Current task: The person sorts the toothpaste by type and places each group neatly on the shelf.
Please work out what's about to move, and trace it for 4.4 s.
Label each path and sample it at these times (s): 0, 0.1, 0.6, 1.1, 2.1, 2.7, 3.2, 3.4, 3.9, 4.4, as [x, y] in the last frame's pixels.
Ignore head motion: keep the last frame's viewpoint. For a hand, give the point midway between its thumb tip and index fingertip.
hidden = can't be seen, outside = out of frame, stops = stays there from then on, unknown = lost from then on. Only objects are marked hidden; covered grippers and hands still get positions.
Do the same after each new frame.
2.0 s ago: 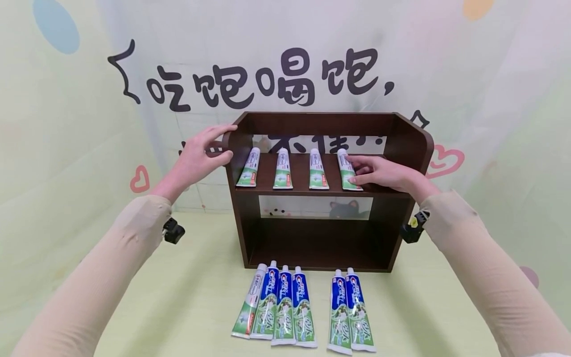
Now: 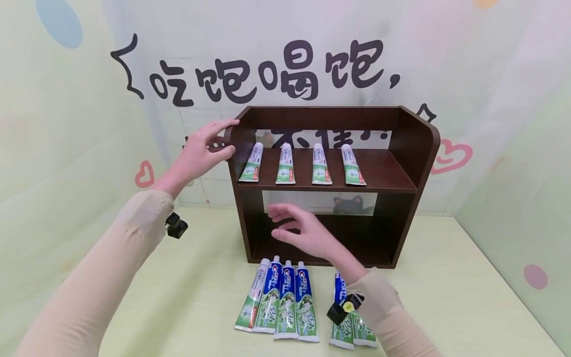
blue and green Crest toothpaste tube: [269, 297] [269, 297] [269, 297] [269, 297] [269, 297] [280, 300] stops
blue and green Crest toothpaste tube: [286, 301] [286, 301] [286, 301] [286, 301] [286, 301] [298, 309] stops
blue and green Crest toothpaste tube: [305, 302] [305, 302] [305, 302] [305, 302] [305, 302] [315, 311] stops
right hand: [261, 219] [258, 223] [248, 242] [243, 255] [247, 277] [257, 282] [259, 285] [258, 284] [243, 279] [239, 279]

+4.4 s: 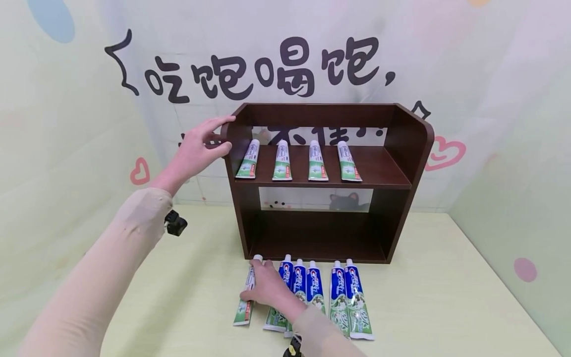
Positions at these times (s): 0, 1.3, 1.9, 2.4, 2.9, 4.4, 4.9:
white and green toothpaste tube: [249, 293] [265, 275] [297, 260] [313, 241] [329, 224] [376, 173] [383, 172]
right hand: [236, 276] [255, 263] [287, 250] [304, 238] [321, 221] [369, 182] [377, 181]

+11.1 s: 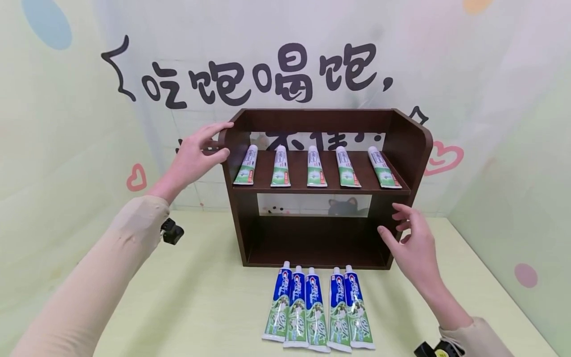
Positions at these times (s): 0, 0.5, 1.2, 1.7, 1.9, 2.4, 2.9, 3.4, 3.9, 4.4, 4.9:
blue and green Crest toothpaste tube: [357, 308] [357, 308] [357, 308] [357, 308] [357, 308] [356, 308] [355, 308] [354, 308] [353, 303] [344, 284] [331, 269]
right hand: [377, 215] [365, 237] [351, 270] [345, 293] [343, 294] [342, 294] [343, 295] [342, 292] [343, 288] [334, 271] [323, 257]

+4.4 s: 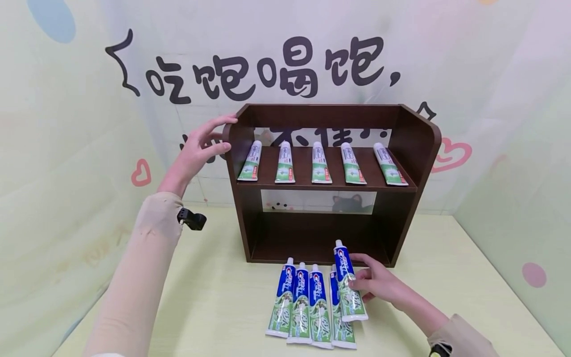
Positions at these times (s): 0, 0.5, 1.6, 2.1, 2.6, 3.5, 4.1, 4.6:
blue and green Crest toothpaste tube: [348, 282] [335, 267] [305, 240] [286, 229] [273, 224] [268, 233] [266, 235] [263, 236]
right hand: [338, 269] [327, 255] [298, 230] [281, 221] [269, 216] [264, 225] [260, 230] [257, 234]

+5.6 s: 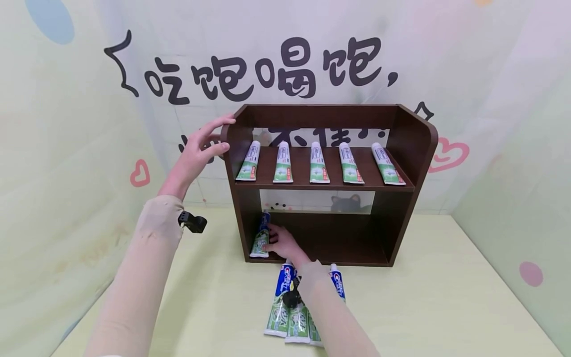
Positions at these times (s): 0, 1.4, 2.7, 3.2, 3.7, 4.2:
right hand: [256, 235] [262, 232] [322, 241] [330, 253] [331, 266] [330, 273]

